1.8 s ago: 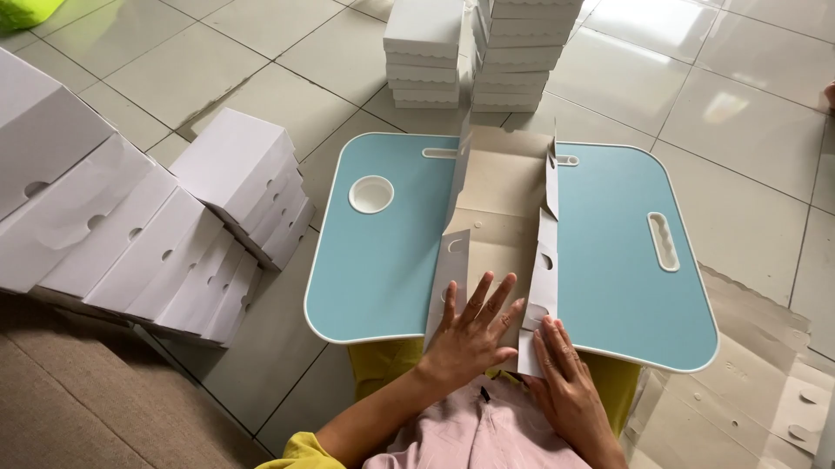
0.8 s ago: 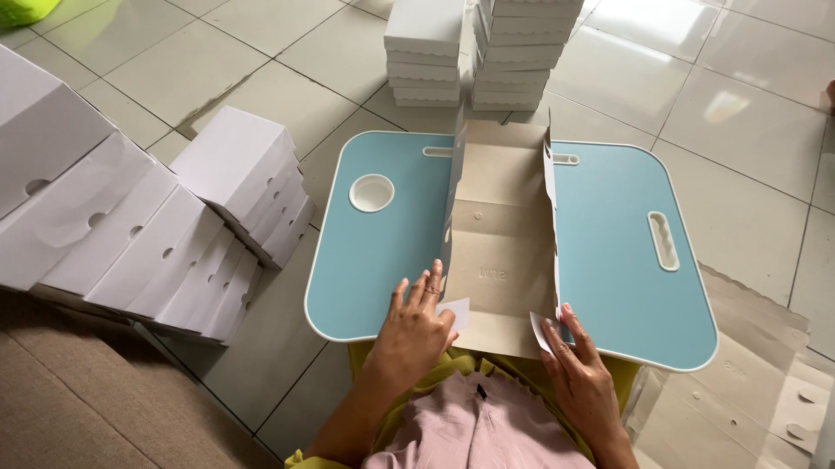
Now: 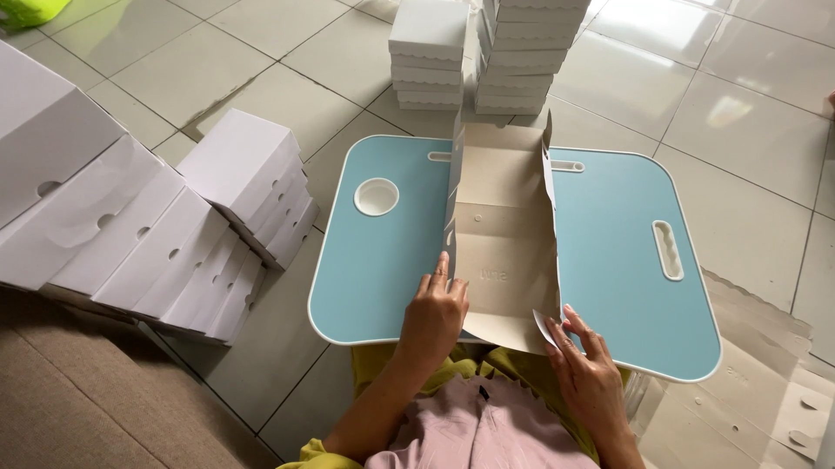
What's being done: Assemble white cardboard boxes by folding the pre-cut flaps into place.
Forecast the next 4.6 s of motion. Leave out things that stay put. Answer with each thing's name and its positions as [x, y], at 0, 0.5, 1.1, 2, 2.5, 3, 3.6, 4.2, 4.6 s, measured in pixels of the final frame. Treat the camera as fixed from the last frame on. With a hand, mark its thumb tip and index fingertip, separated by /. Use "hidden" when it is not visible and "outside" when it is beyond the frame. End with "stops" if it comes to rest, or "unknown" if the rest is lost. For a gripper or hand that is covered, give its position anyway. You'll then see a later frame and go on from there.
white cardboard box with brown interior: [504, 237] [502, 230] [494, 219] [493, 210] [500, 205] [502, 205] [496, 208] stops
left hand: [457, 295]/[456, 290] [433, 289]/[441, 278] [530, 337]/[517, 314] [526, 316]/[528, 291] [524, 309]/[526, 285] [523, 307]/[525, 285] [522, 309]/[525, 288] [527, 311]/[532, 292] [536, 317]/[544, 296]
right hand: [555, 349]/[549, 321] [556, 319]/[550, 314] [534, 305]/[531, 301] [539, 305]/[540, 286] [539, 300]/[542, 283] [542, 301]/[539, 287] [544, 298]/[540, 286] [554, 293]/[562, 274] [556, 295]/[553, 285]

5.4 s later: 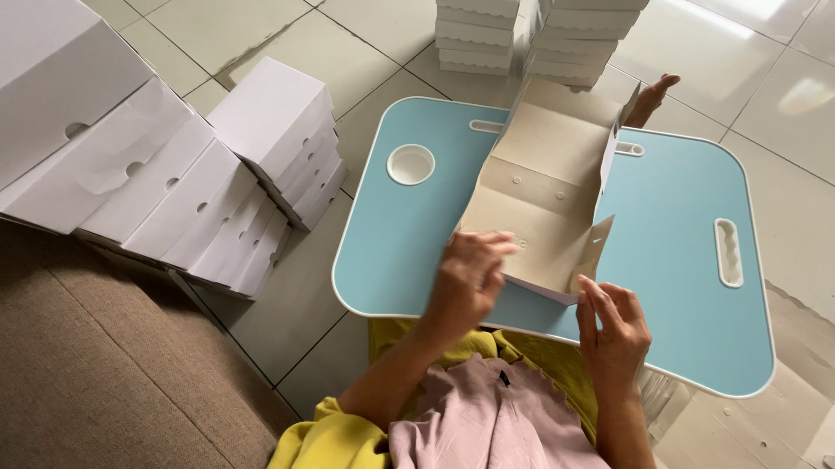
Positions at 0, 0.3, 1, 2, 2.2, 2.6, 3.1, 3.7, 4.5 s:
white cardboard box with brown interior: [538, 191] [538, 192] [568, 204] [580, 203] [580, 200] [582, 200] [577, 200] [567, 207] [567, 198]
left hand: [495, 262]/[512, 247] [440, 236]/[448, 218] [495, 264]/[509, 241] [507, 284]/[514, 277] [510, 279]/[515, 273] [521, 277]/[527, 261] [523, 279]/[528, 263] [510, 267]/[512, 251] [629, 189]/[635, 173]
right hand: [586, 293]/[584, 280] [581, 286]/[586, 283] [560, 298]/[564, 278] [536, 301]/[534, 272] [538, 303]/[537, 267] [551, 288]/[551, 265] [540, 290]/[538, 269] [508, 310]/[504, 280] [665, 222]/[656, 226]

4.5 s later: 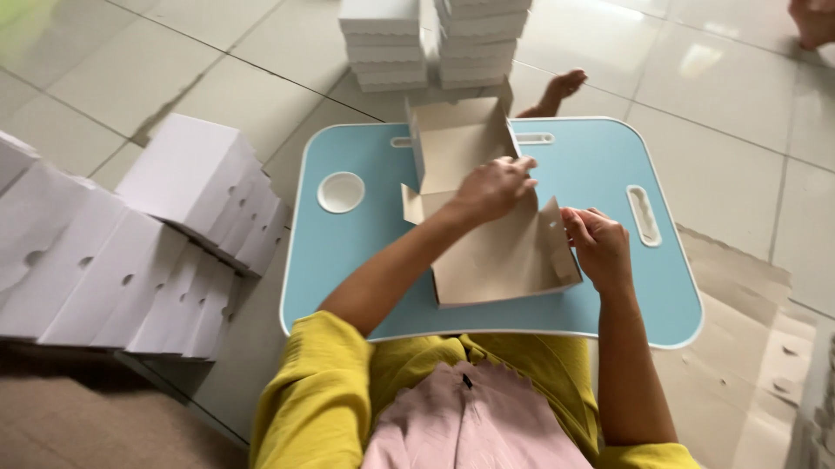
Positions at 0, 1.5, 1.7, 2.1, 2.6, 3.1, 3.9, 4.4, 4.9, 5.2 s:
white cardboard box with brown interior: [480, 202] [451, 169] [451, 168] [454, 169] [463, 172] [484, 179] [489, 182] [487, 180] [489, 179] [498, 173]
left hand: [531, 183]/[534, 167] [490, 185]/[504, 170] [491, 186]/[506, 171] [507, 189]/[514, 173] [517, 193]/[527, 151] [402, 184]/[403, 178] [409, 184]/[409, 187] [403, 176]/[405, 177] [412, 169]/[417, 180] [421, 188]/[419, 184]
right hand: [567, 209]/[563, 212] [526, 177]/[526, 161] [525, 177]/[525, 161] [520, 172]/[525, 170] [524, 172]/[525, 168] [546, 171]/[545, 161] [428, 203]/[417, 190] [427, 213]/[415, 210] [427, 200]/[421, 197] [419, 179]/[412, 167]

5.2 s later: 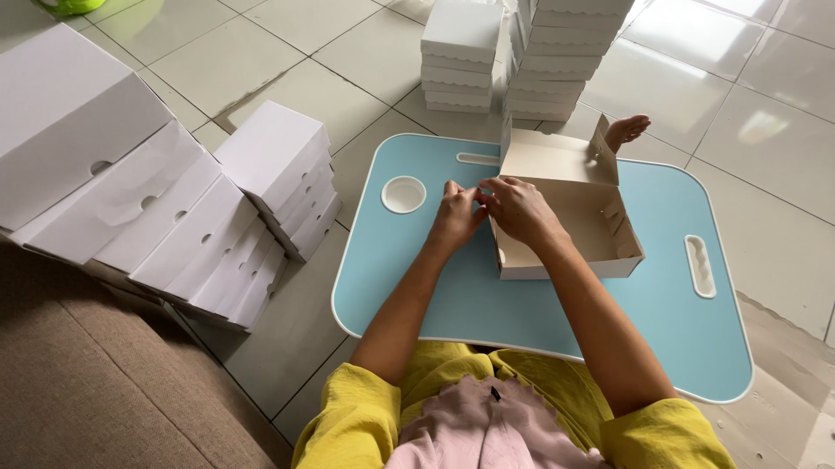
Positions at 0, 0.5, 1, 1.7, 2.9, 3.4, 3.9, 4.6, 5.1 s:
white cardboard box with brown interior: [566, 206] [560, 202] [555, 196] [547, 193] [549, 197] [541, 203] [529, 204] stops
left hand: [485, 208]/[483, 204] [490, 210]/[489, 213] [487, 199]/[489, 190] [483, 195]/[484, 184] [483, 189]/[473, 176] [486, 192]/[478, 195] [469, 190]/[467, 181] [471, 195]/[482, 177] [475, 181]/[458, 162]
right hand: [488, 200]/[481, 187] [512, 203]/[510, 209] [508, 201]/[507, 184] [505, 203]/[502, 184] [496, 208]/[491, 194] [492, 228]/[483, 219] [609, 175]/[599, 173] [585, 175]/[570, 169] [580, 181]/[572, 180]

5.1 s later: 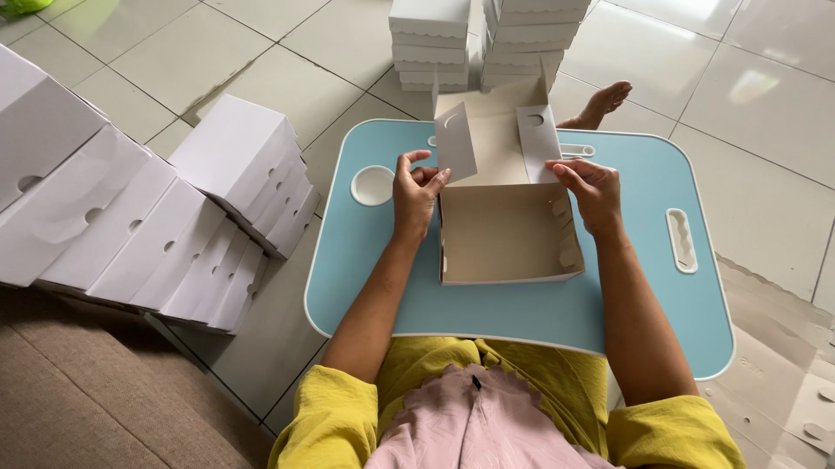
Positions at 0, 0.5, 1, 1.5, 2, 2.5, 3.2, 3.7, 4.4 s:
white cardboard box with brown interior: [504, 193] [514, 176] [515, 175] [488, 193] [469, 196] [464, 194] [467, 172] stops
left hand: [448, 170]/[429, 152] [455, 174]/[450, 178] [413, 167]/[403, 138] [577, 193]/[545, 141] [562, 182]/[544, 161] [535, 178]/[534, 162] [529, 178]/[526, 172] [533, 179]/[531, 178] [529, 177]/[531, 190]
right hand: [554, 164]/[547, 164] [563, 164]/[583, 146] [568, 168]/[608, 139] [530, 188]/[578, 157] [520, 199]/[559, 165] [517, 201]/[549, 167] [552, 183]/[557, 160] [552, 176]/[548, 167] [546, 179]/[545, 172]

